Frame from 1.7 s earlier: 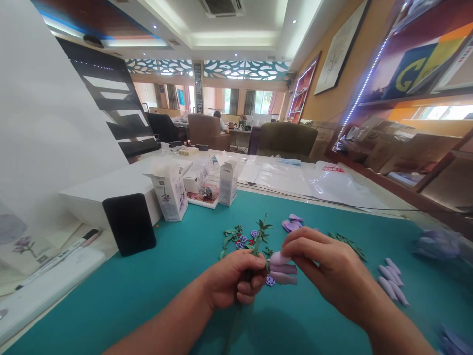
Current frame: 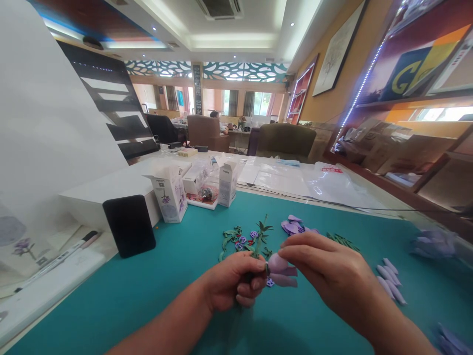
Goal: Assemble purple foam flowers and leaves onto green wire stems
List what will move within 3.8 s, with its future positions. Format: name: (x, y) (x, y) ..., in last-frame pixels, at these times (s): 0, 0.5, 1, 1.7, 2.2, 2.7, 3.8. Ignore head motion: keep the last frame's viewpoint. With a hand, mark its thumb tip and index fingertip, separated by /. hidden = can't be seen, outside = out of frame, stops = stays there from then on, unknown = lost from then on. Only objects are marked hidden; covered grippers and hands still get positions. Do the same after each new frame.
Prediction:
green stem with purple flower bud: (253, 268) (253, 269) (251, 266) (249, 259) (246, 262) (245, 260) (242, 263)
light purple petal: (278, 262) (278, 263) (276, 260) (271, 246) (271, 248) (269, 245) hidden
light purple petal: hidden hidden hidden (359, 283) (356, 281) (332, 238) (278, 253)
left hand: (267, 270)/(260, 275) (268, 270)/(261, 274) (265, 266)/(259, 271) (262, 252)/(259, 260) (263, 254)/(259, 264) (259, 254)/(256, 262) (250, 261)/(246, 268)
right hand: (294, 254)/(280, 265) (293, 256)/(280, 268) (293, 254)/(280, 263) (367, 275)/(364, 280) (366, 285)/(363, 286) (331, 235)/(328, 242) (284, 247)/(281, 258)

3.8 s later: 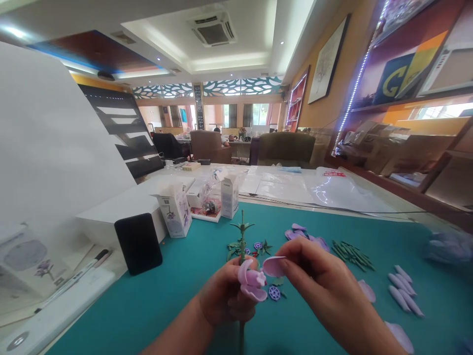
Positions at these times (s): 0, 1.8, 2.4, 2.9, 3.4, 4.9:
green stem with purple flower bud: (242, 276) (235, 296) (234, 292) (234, 305) (239, 279) (243, 270)
light purple petal: (274, 265) hidden hidden hidden hidden (260, 266)
left hand: (249, 274)/(246, 281) (242, 324)/(245, 314) (246, 328)/(245, 316) (250, 341)/(245, 321) (259, 295)/(252, 286) (257, 270)/(252, 272)

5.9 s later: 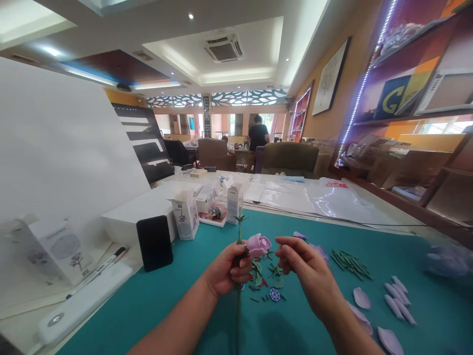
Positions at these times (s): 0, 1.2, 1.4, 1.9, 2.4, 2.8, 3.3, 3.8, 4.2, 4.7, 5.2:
green stem with purple flower bud: (239, 260) (241, 259) (242, 262) (249, 259) (242, 248) (256, 255) (256, 255) (256, 253) (257, 253) (239, 239) (244, 251)
left hand: (248, 248)/(248, 255) (246, 250)/(246, 248) (247, 251)/(248, 246) (239, 236)/(257, 249) (247, 240)/(253, 247) (259, 252)/(257, 268) (257, 254)/(261, 269) (255, 253)/(254, 248) (254, 254)/(259, 246) (245, 234)/(245, 228) (249, 245)/(250, 240)
right hand: (283, 245)/(275, 243) (270, 253)/(270, 261) (249, 282)/(253, 287) (253, 285)/(251, 291) (262, 253)/(259, 257) (263, 251)/(264, 256) (263, 251)/(265, 262) (263, 249)/(264, 258) (263, 249)/(263, 257) (278, 259)/(273, 262) (291, 284)/(280, 284)

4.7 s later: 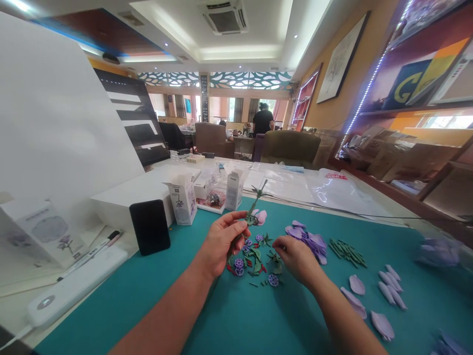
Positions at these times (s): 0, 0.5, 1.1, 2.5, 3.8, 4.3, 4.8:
green stem with purple flower bud: (242, 227) (248, 240) (248, 239) (256, 244) (256, 245) (257, 248) (258, 250)
green leaf: hidden hidden (272, 254) (276, 239) (273, 245) (273, 247) (272, 250)
left hand: (249, 222)/(248, 216) (254, 234)/(253, 228) (253, 235)/(254, 229) (259, 238)/(262, 236) (255, 235)/(257, 244) (258, 238)/(260, 246) (258, 241)/(260, 248)
right hand: (278, 247)/(273, 250) (289, 271)/(278, 270) (289, 268)/(277, 265) (280, 240)/(280, 243) (277, 248)/(272, 250) (278, 248)/(274, 251) (281, 250)/(274, 254)

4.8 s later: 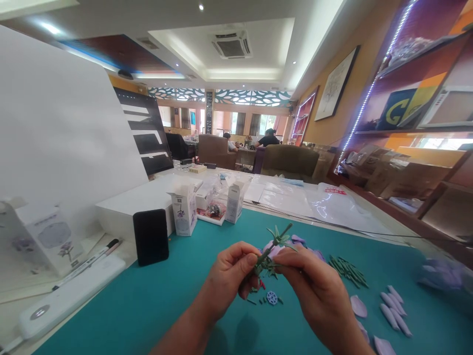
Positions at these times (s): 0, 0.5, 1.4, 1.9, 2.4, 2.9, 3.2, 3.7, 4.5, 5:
green stem with purple flower bud: (258, 262) (259, 264) (247, 252) (247, 248) (249, 247) (248, 246) (248, 249) (251, 251) stops
green leaf: (271, 263) (272, 265) (267, 240) (261, 233) (260, 234) (258, 232) (259, 233) (263, 236) (263, 239) (262, 241)
green leaf: hidden hidden hidden (260, 265) (263, 261) (270, 256) (276, 257) (276, 257) (273, 254) (272, 254)
left hand: (258, 253)/(260, 261) (258, 256)/(260, 265) (251, 243)/(262, 248) (253, 246)/(254, 246) (252, 250)/(255, 243) (250, 252)/(255, 240) (251, 252)/(255, 240) (253, 256)/(260, 242) stops
right hand: (280, 263)/(274, 266) (282, 265)/(276, 270) (283, 246)/(277, 246) (258, 267)/(259, 275) (262, 261)/(261, 267) (268, 257)/(272, 262) (268, 259)/(273, 258) (268, 259)/(269, 261) (268, 256)/(268, 259) (267, 255)/(267, 261)

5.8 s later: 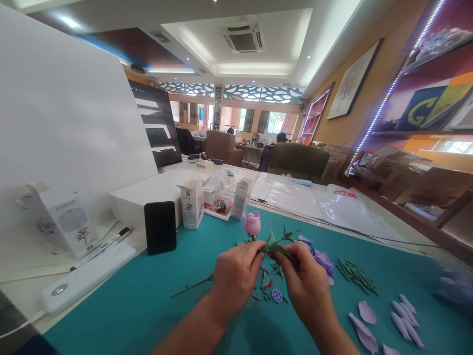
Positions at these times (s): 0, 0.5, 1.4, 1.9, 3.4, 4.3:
green stem with purple flower bud: (259, 250) (259, 251) (258, 249) (259, 250) (245, 250) (251, 251)
green leaf: (271, 239) (269, 238) (269, 236) (270, 235) (235, 225) (242, 218)
green leaf: (282, 252) (283, 254) (276, 256) (276, 258) (266, 234) (267, 218)
left hand: (261, 253)/(268, 246) (261, 254)/(268, 246) (261, 252)/(266, 245) (259, 250)/(263, 249) (252, 233)/(248, 241) (256, 235)/(256, 239)
right hand: (278, 252)/(277, 258) (277, 254)/(276, 259) (277, 260)/(272, 261) (277, 261)/(268, 262) (277, 254)/(277, 259) (246, 285)/(249, 291)

